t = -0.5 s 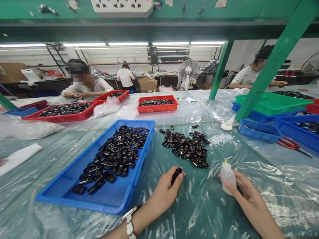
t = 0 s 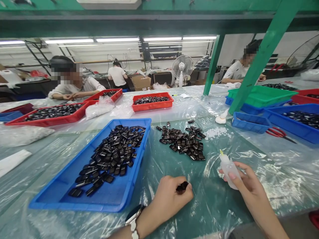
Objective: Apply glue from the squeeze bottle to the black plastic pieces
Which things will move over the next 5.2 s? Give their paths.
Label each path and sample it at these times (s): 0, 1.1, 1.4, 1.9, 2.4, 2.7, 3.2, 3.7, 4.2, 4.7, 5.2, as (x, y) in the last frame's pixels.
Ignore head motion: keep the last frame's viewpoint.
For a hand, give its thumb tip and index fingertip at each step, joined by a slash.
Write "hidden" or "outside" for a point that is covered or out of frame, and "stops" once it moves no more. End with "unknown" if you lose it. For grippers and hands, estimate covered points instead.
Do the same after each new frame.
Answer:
translucent glue squeeze bottle: (230, 171) (234, 193) (235, 193) (235, 196) (227, 177) (223, 174) stops
small black plastic piece: (182, 187) (188, 181) (190, 185) (198, 193) (204, 195) (210, 199) (209, 200) (206, 201) (202, 191) stops
left hand: (188, 185)/(177, 193) (195, 182)/(198, 179) (197, 185)/(200, 180) (202, 193)/(204, 185) (202, 193)/(202, 184) (200, 192)/(200, 183) (201, 192)/(201, 184) (200, 192)/(201, 184) (191, 181)/(196, 175) (195, 185)/(195, 175) (195, 185)/(195, 176)
right hand: (229, 171)/(229, 165) (234, 185)/(228, 185) (235, 184)/(229, 186) (235, 186)/(230, 187) (227, 166)/(223, 171) (222, 163)/(218, 169) (223, 164)/(218, 170) (223, 165)/(218, 170) (226, 164)/(220, 168) (228, 165)/(222, 169) (226, 167)/(221, 169)

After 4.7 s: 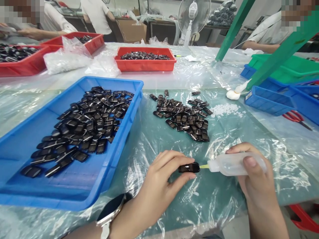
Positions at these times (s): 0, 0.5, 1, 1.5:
translucent glue squeeze bottle: (236, 164) (235, 164) (237, 166) (244, 144)
small black plastic piece: (189, 168) (189, 168) (191, 170) (176, 148)
left hand: (195, 173)/(196, 162) (194, 174)/(196, 164) (194, 175)/(198, 165) (178, 153)/(182, 146)
right hand: (245, 155)/(229, 155) (241, 156)/(228, 156) (246, 158)/(230, 157) (255, 147)/(241, 141)

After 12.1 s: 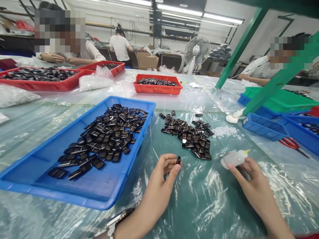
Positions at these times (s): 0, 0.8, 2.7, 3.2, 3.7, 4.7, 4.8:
translucent glue squeeze bottle: (234, 159) (232, 162) hidden hidden (227, 165) (231, 183) (231, 185)
small black plastic piece: (178, 161) (193, 184) hidden hidden hidden hidden hidden
pile of black plastic pieces: (189, 135) (189, 135) (187, 134) (188, 139) (197, 142) (194, 140) (194, 140)
left hand: (179, 162)/(177, 160) (192, 188)/(199, 179) (177, 119)/(172, 111) (180, 127)/(177, 119) (187, 158)/(187, 147) (187, 175)/(182, 184) (188, 176)/(179, 188)
right hand: (229, 164)/(236, 158) (210, 175)/(206, 174) unknown

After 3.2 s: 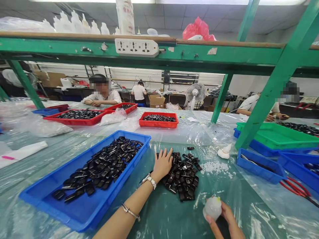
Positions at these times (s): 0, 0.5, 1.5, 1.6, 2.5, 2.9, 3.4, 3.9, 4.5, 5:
translucent glue squeeze bottle: hidden (215, 211) (216, 235) (216, 238) outside outside outside outside outside outside
small black plastic piece: hidden hidden (163, 220) (163, 223) (174, 220) (177, 235) (177, 238) (176, 237) (176, 234) (177, 227)
left hand: (174, 161)/(172, 152) (172, 195)/(175, 183) (168, 215)/(162, 227) (170, 218)/(158, 231) (174, 225)/(180, 220) outside/(183, 233) outside/(182, 236) outside/(182, 236) outside/(181, 235) (173, 230)/(181, 226)

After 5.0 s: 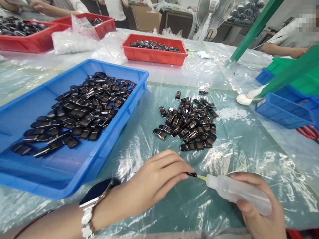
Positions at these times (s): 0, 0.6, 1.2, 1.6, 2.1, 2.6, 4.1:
translucent glue squeeze bottle: (239, 193) (239, 194) (238, 194) (237, 192) (236, 192) (275, 172) (243, 164)
small black plastic piece: (191, 175) (189, 175) (189, 177) (188, 175) (187, 175) (169, 143) (182, 166)
left hand: (187, 178)/(196, 174) (186, 180)/(195, 172) (186, 180)/(194, 174) (187, 180)/(194, 172) (187, 182)/(193, 173) (168, 146)/(176, 139) (179, 169)/(191, 162)
right hand: (237, 190)/(232, 181) (237, 193)/(232, 183) (236, 192)/(230, 182) (230, 194)/(228, 183) (235, 191)/(230, 178) (274, 173)/(262, 166) (196, 163)/(190, 169)

